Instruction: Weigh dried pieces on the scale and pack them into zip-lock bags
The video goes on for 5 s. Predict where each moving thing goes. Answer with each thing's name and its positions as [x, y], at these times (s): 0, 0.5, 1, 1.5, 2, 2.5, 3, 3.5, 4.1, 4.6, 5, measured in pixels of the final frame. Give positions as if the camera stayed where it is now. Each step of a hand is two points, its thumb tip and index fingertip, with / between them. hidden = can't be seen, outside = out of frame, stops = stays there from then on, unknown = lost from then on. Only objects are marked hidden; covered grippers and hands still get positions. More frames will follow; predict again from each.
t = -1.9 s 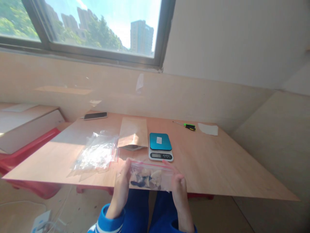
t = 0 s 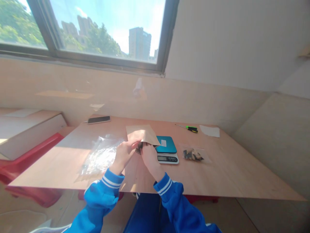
handful of dark and tan dried pieces: hidden hidden [154, 148] [164, 142] stops
left hand: [137, 145]/[141, 140] [137, 144]/[141, 140] [136, 143]/[140, 139] [135, 143]/[139, 139] [133, 143]/[137, 138] [133, 143]/[137, 139] [134, 143]/[138, 139] [132, 146]/[137, 141] [133, 147]/[138, 141] [135, 149]/[140, 144] [132, 149]/[138, 144]

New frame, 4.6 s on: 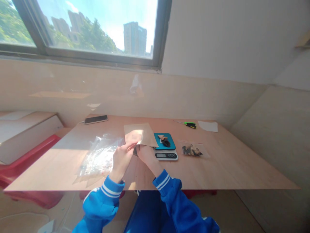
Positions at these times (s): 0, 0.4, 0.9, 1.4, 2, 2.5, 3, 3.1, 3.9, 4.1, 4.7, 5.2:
round brown dried piece: hidden hidden hidden hidden hidden hidden [137, 149] [137, 150] [160, 142] [158, 143] stops
left hand: [133, 147]/[138, 143] [130, 148]/[136, 142] [129, 148]/[135, 143] [129, 148]/[135, 143] [130, 150]/[136, 144] [130, 150]/[136, 144] [130, 146]/[135, 141] [130, 146]/[135, 141] [125, 143]/[128, 139] [123, 144]/[127, 140] [129, 145]/[132, 141] [130, 148]/[134, 143]
right hand: [140, 148]/[138, 146] [140, 151]/[138, 150] [143, 152]/[140, 150] [142, 151]/[139, 147] [139, 156]/[139, 149] [140, 153]/[140, 150] [142, 153]/[138, 150] [143, 153]/[138, 149] [159, 140]/[158, 139] [159, 141]/[158, 140] [141, 154]/[134, 151] unknown

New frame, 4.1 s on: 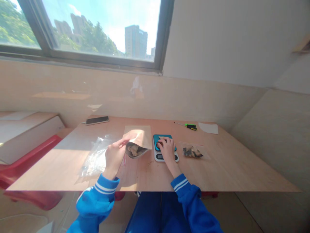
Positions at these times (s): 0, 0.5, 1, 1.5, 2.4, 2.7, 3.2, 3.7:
dark dried piece: hidden hidden hidden hidden [147, 158] [177, 140] [173, 142] [173, 142]
left hand: [125, 144]/[129, 141] [130, 146]/[134, 142] [132, 149]/[135, 144] [130, 148]/[133, 143] stops
right hand: [160, 142]/[159, 141] [142, 155]/[136, 151] unknown

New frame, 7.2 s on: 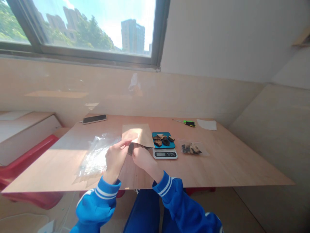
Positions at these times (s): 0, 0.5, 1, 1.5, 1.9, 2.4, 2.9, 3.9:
clear zip-lock bag with red seal: hidden hidden hidden hidden hidden hidden [99, 155] [83, 144]
small curled dried piece: hidden hidden hidden [144, 152] [175, 143] [175, 141] [175, 141] hidden
left hand: [127, 146]/[131, 142] [129, 146]/[132, 143] [127, 145]/[131, 142] [125, 143]/[128, 140] [126, 143]/[128, 140] [123, 151]/[127, 146] [115, 160]/[115, 153] [99, 152]/[98, 144]

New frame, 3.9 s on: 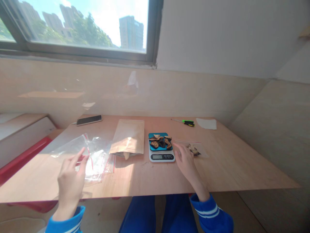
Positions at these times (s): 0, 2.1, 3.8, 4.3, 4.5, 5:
clear zip-lock bag with red seal: [70, 149] hidden hidden hidden [121, 175] [140, 159]
right hand: [177, 151]/[173, 145] [162, 137]/[162, 137] [192, 189]/[186, 185] [185, 177]/[179, 171] [174, 154]/[169, 144] [166, 147]/[162, 137]

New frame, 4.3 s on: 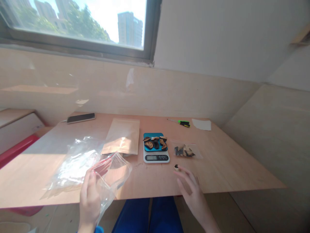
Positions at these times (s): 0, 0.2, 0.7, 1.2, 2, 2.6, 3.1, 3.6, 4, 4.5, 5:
clear zip-lock bag with red seal: hidden [112, 178] [133, 160] [137, 165] [138, 164] [135, 166] [131, 166] [134, 166] [134, 168] [130, 165] [124, 173]
right hand: [179, 179]/[174, 172] [169, 155]/[164, 144] [160, 148]/[157, 137] [161, 147]/[159, 136] [153, 148]/[153, 130] [148, 145]/[152, 137] [155, 146]/[155, 140] [153, 142]/[153, 136] [145, 136]/[142, 135] [144, 138]/[144, 138] [144, 171]/[144, 158]

